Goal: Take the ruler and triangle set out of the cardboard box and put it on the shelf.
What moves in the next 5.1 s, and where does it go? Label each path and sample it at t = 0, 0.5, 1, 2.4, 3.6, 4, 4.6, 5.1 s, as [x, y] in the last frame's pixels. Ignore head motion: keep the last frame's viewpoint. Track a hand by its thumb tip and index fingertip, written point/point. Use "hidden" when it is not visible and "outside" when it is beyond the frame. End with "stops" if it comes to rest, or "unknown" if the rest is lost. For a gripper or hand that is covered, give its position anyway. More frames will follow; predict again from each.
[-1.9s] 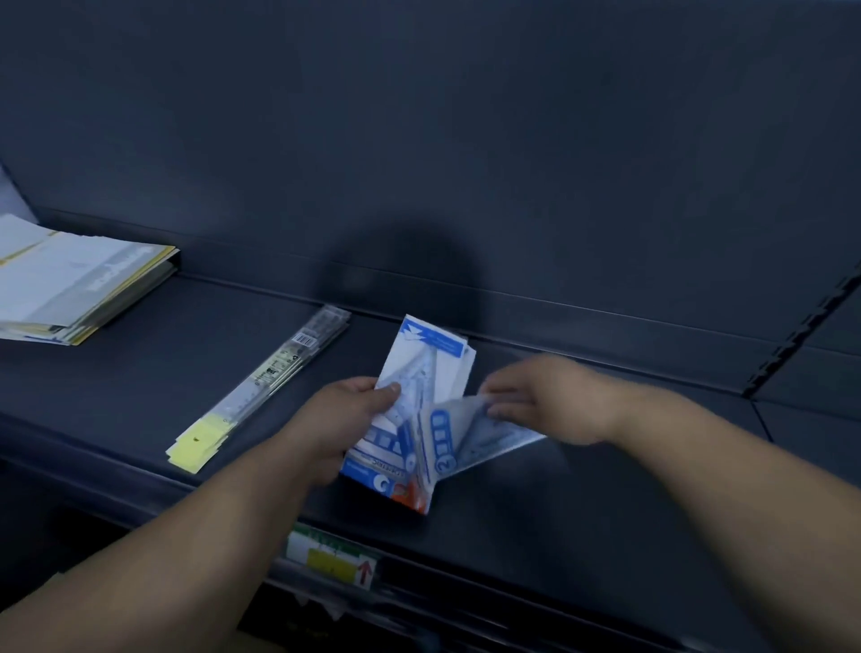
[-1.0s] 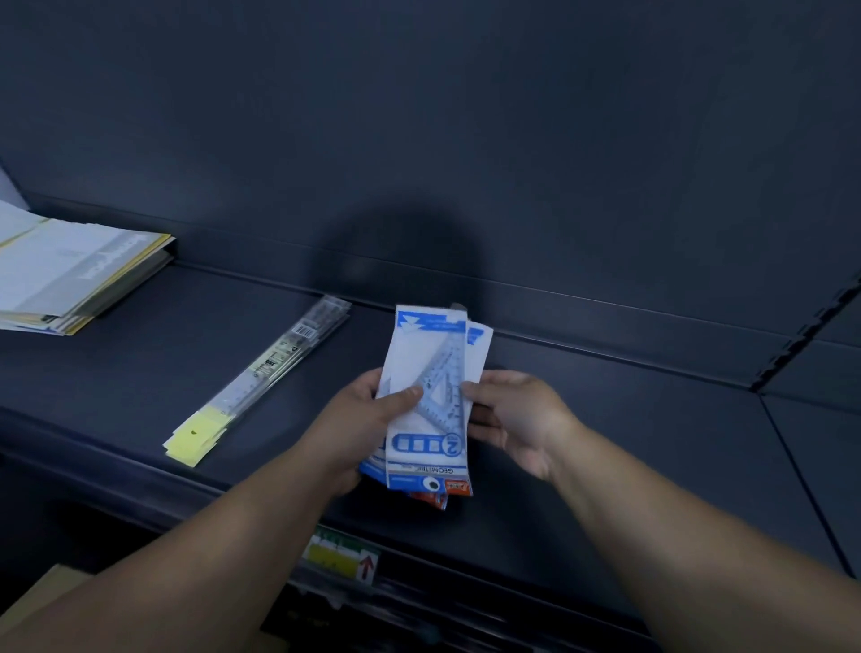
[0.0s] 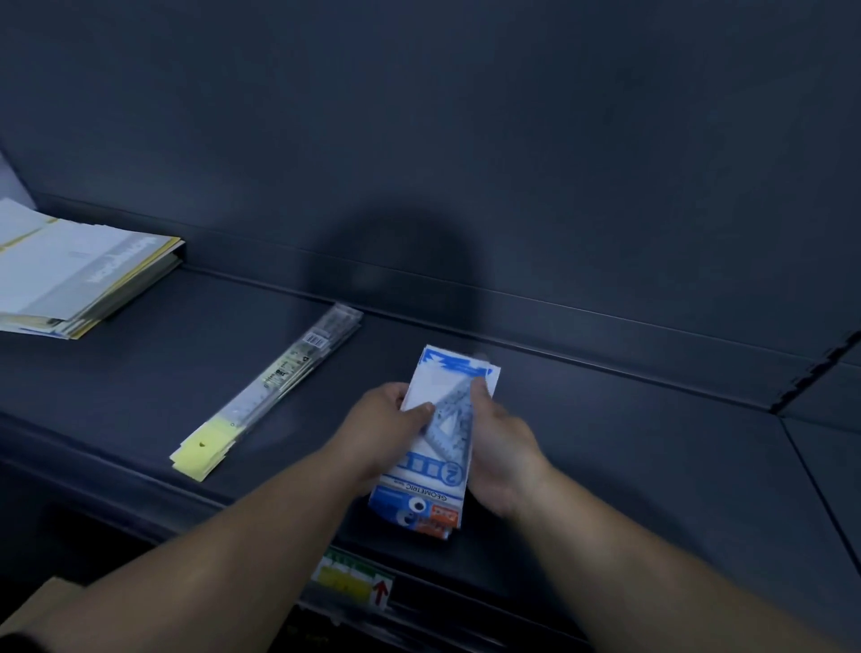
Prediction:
blue and white triangle set pack: [441, 435] [439, 418] [432, 413] [440, 434] hidden hidden hidden hidden
left hand: [432, 401]/[431, 397] [432, 423]/[429, 386] [454, 490]/[403, 392] outside/[139, 645] outside outside outside outside
right hand: [468, 385]/[439, 397] [444, 394]/[428, 392] [460, 392]/[483, 341] [315, 564]/[314, 494] outside outside outside outside

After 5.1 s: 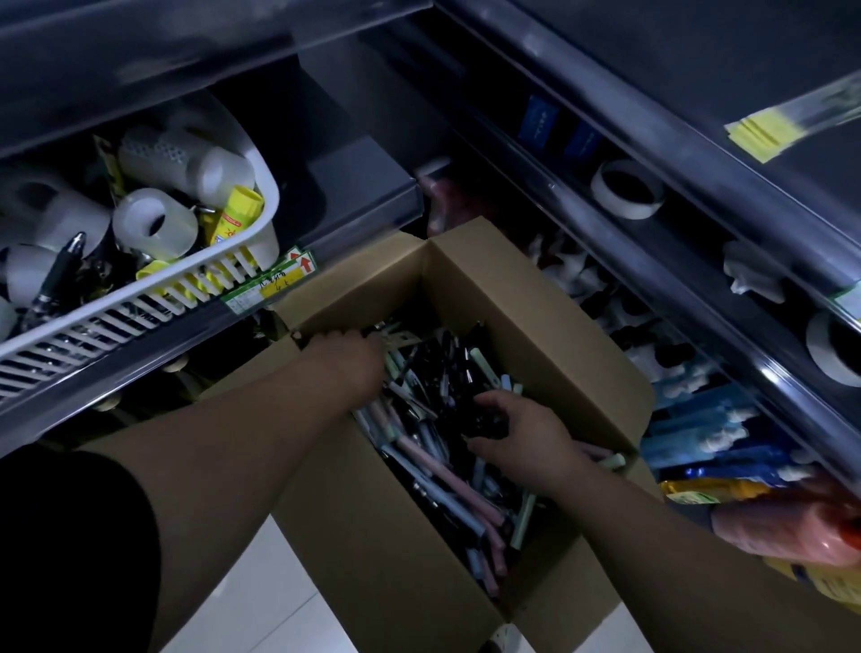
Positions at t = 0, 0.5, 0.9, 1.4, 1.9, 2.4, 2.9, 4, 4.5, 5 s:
clear ruler with yellow tag: hidden [384, 282] [325, 275] [328, 269] [329, 273] [370, 267] [334, 174] [338, 123] outside hidden
blue and white triangle set pack: hidden hidden hidden hidden [359, 379] [429, 349] [353, 314] [375, 292] outside outside
blue and white triangle set pack: hidden hidden hidden hidden hidden hidden hidden [510, 326] outside outside
left hand: [366, 371]/[371, 346] [352, 316]/[357, 334] [309, 334]/[319, 325] [312, 342]/[326, 321] [312, 341]/[326, 317] [357, 331]/[369, 333] [344, 321]/[326, 302] [368, 304]/[358, 284] outside outside
right hand: [465, 434]/[474, 385] [411, 418]/[407, 399] [353, 408]/[353, 380] [355, 411]/[341, 367] [376, 398]/[396, 404] [440, 358]/[428, 365] [424, 370]/[429, 351] [533, 321]/[511, 317] outside outside

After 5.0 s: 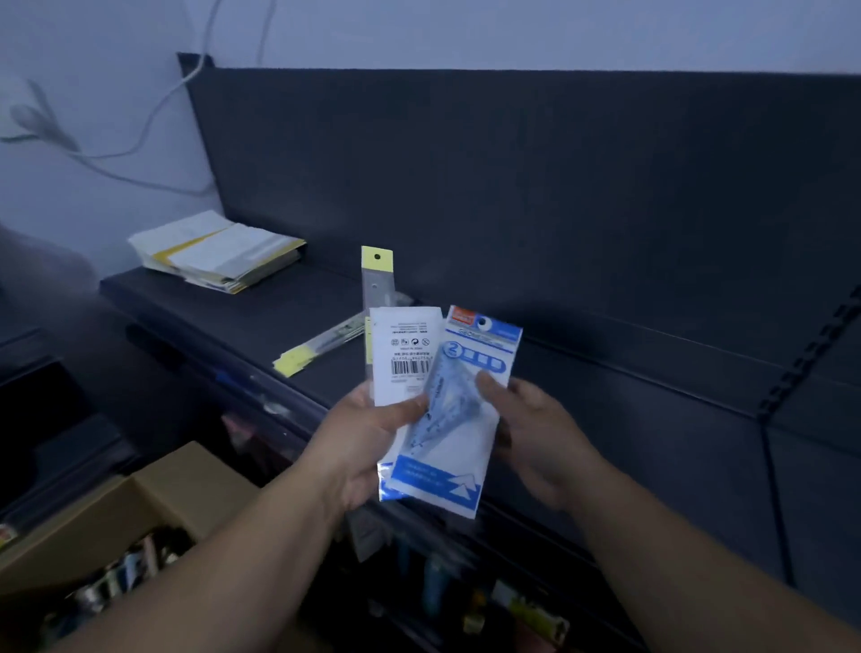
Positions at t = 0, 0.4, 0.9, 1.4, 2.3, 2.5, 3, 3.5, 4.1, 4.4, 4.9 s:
clear ruler with yellow tag: [378, 283] [468, 248] [390, 315] [354, 324] [341, 332] stops
blue and white triangle set pack: [404, 377] [467, 345] [479, 312] [435, 308] [437, 353] [443, 357] [429, 334] [425, 328] [403, 331] [434, 345] hidden
blue and white triangle set pack: hidden hidden hidden hidden [461, 341] [466, 333] [470, 316] [482, 303] [422, 336] [439, 335] hidden
blue and white triangle set pack: [455, 408] [517, 369] [509, 336] [458, 323] [495, 317] [501, 318] [509, 323] [518, 323] [524, 330] [472, 344] [445, 368]
left hand: [433, 405]/[433, 382] [462, 344]/[477, 351] [380, 328]/[378, 323] [338, 335]/[335, 322] [417, 327]/[441, 329] [428, 323]/[456, 326] [435, 316]/[444, 316] [412, 303]/[426, 303] [411, 326]/[413, 312] [434, 320]/[450, 320] [441, 328]/[430, 281]
right hand: [471, 383]/[466, 376] [501, 375]/[500, 358] [497, 339]/[502, 332] [453, 330]/[459, 320] [480, 327]/[474, 329] [475, 349]/[473, 331] [481, 336]/[489, 326] [499, 323]/[507, 313] [528, 303]/[519, 319] [484, 322]/[482, 335] [458, 385]/[455, 373]

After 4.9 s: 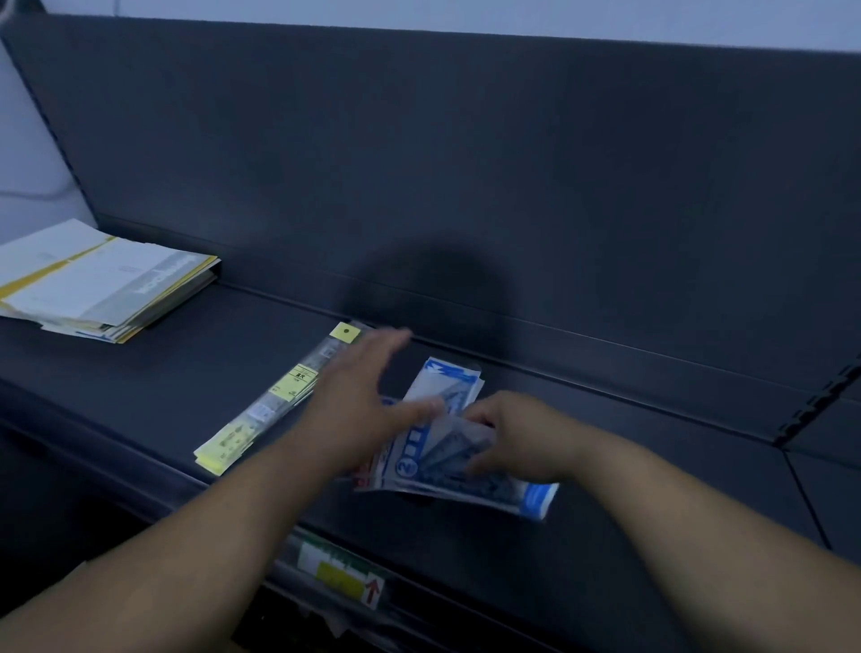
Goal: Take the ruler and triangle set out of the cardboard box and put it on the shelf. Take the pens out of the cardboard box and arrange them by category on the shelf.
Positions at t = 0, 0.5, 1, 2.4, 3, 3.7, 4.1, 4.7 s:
blue and white triangle set pack: [457, 464] [442, 413] [437, 408] [425, 409] stops
left hand: [438, 399]/[412, 328] [420, 414]/[416, 406] [461, 464]/[414, 383] outside outside outside outside outside
right hand: [466, 470]/[461, 454] [444, 407]/[451, 394] [448, 450]/[439, 434] outside outside outside outside outside

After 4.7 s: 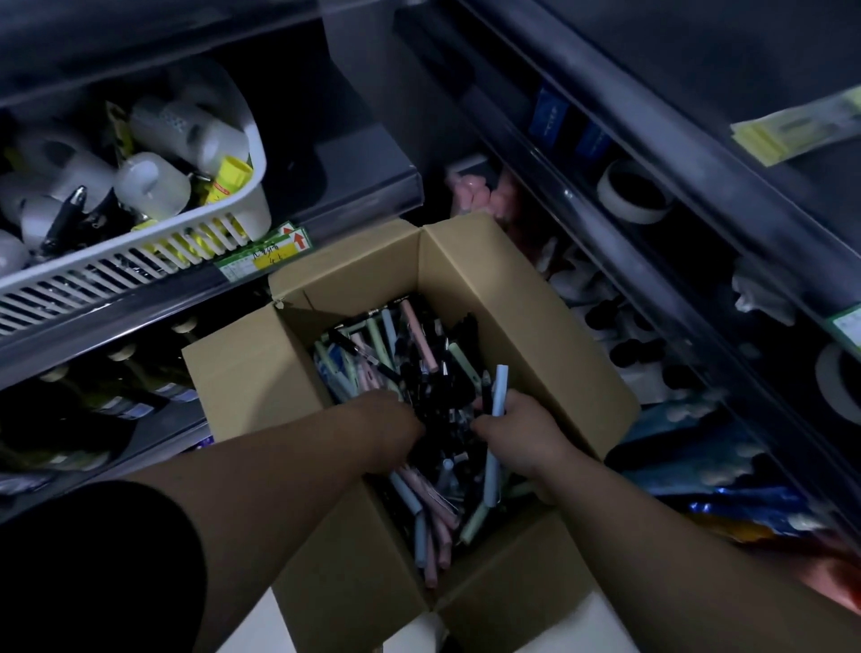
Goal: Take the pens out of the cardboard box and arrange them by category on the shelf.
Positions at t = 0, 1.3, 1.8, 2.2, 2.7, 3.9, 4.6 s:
pink pen: hidden [407, 354] [399, 338] [400, 337] [372, 305] hidden hidden
light blue pen: hidden [408, 433] [401, 411] [403, 406] [378, 387] hidden hidden
light blue pen: hidden [398, 479] [390, 462] [390, 462] [371, 465] hidden hidden
bunch of black pens with one blue pen: [492, 431] [445, 417] [432, 410] [443, 422] [485, 448] hidden hidden
left hand: [388, 448]/[406, 433] [411, 387]/[406, 386] [409, 365]/[394, 358] [414, 368]/[401, 361] [390, 343]/[388, 350] unknown
right hand: [475, 413]/[475, 410] [422, 389]/[476, 382] [421, 387]/[441, 401] [443, 402]/[457, 413] [473, 400]/[497, 420] unknown

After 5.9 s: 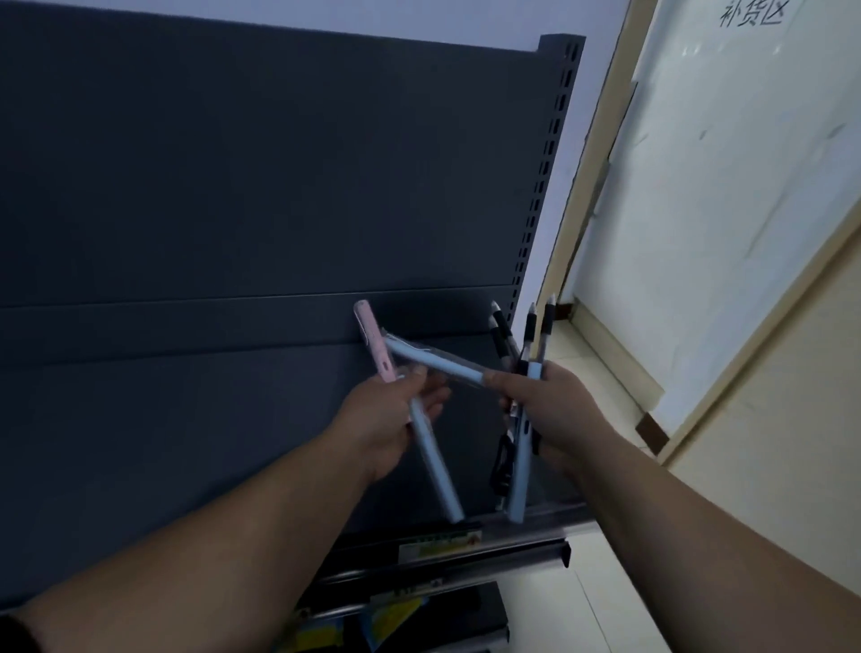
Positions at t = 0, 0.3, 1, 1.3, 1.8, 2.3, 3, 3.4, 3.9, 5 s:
pink pen: [375, 343] [339, 337] [345, 297] [410, 323] [459, 395] [445, 425] [483, 393] [472, 432] [420, 435] [423, 471]
light blue pen: [437, 359] [462, 449] [455, 458] [455, 458] [455, 458] [455, 458] [455, 458] [472, 444] [433, 447] [431, 444]
light blue pen: [436, 462] [366, 457] [424, 386] [472, 380] [499, 469] [489, 468] [490, 473] [470, 470] [451, 451] [441, 429]
bunch of black pens with one blue pen: [521, 411] [553, 416] [485, 436] [548, 443] [593, 484] [575, 474] [577, 487] [540, 471] [498, 458] [463, 413]
left hand: [424, 373]/[432, 370] [364, 371]/[367, 364] [394, 326]/[394, 305] [446, 358]/[451, 342] [443, 409]/[454, 403] [422, 398]/[442, 401] [470, 419]/[486, 423] [459, 461]/[465, 445] [440, 507]/[466, 434] [425, 353]/[442, 385]
right hand: [481, 375]/[501, 378] [506, 422]/[519, 407] [436, 406]/[443, 409] [508, 403]/[517, 409] [543, 466]/[559, 460] [535, 452]/[546, 447] [538, 463]/[552, 462] [510, 446]/[512, 445] [462, 440]/[467, 437] [443, 361]/[447, 380]

